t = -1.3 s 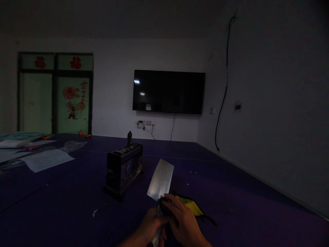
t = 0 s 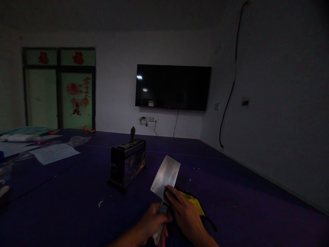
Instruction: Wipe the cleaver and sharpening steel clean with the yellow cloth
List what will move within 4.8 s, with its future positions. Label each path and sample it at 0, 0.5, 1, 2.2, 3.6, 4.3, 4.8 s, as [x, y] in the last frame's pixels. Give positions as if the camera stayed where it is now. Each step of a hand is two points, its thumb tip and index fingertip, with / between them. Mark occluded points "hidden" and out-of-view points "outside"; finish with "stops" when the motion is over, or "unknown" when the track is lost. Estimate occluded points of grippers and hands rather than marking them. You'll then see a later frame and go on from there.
right hand: [178, 206]/[164, 194] [180, 201]/[169, 188] [179, 206]/[165, 195] [178, 208]/[164, 198] [179, 203]/[167, 191] [178, 203]/[166, 192] [181, 200]/[170, 186]

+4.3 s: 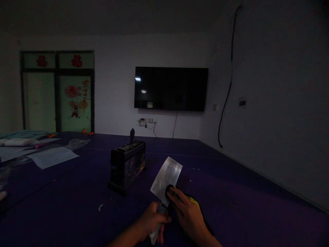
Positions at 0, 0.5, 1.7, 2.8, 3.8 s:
steel cleaver: [165, 186] [167, 187] [168, 190] [173, 193] [173, 194]
left hand: [172, 218]/[166, 213] [174, 222]/[168, 214] [173, 227]/[167, 216] [170, 234]/[170, 225] [172, 237]/[169, 227]
right hand: [179, 205]/[166, 194] [181, 201]/[170, 188] [178, 205]/[167, 195] [189, 198]/[177, 185] [197, 195]/[188, 178]

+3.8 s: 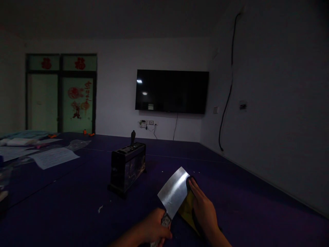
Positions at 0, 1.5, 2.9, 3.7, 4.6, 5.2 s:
yellow and black cloth: [189, 207] [187, 207] [183, 204] [183, 205] [192, 209] [187, 206]
left hand: [172, 241]/[169, 231] [175, 233]/[173, 232] [170, 242]/[172, 231] stops
right hand: [197, 199]/[189, 181] [177, 218]/[162, 209] [183, 207]/[173, 190] [181, 210]/[166, 197] [199, 198]/[191, 179] [194, 201]/[183, 184]

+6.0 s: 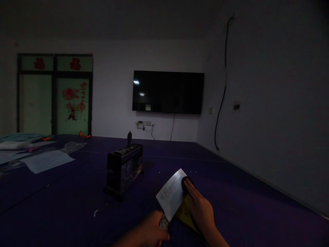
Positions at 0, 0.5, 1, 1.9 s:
yellow and black cloth: [187, 207] [183, 206] [181, 209] [175, 206]
left hand: [166, 242]/[166, 232] [166, 242]/[167, 232] [176, 229]/[175, 225] [171, 241]/[173, 232]
right hand: [193, 199]/[184, 182] [190, 202]/[179, 185] [172, 217]/[156, 207] [177, 214]/[162, 199]

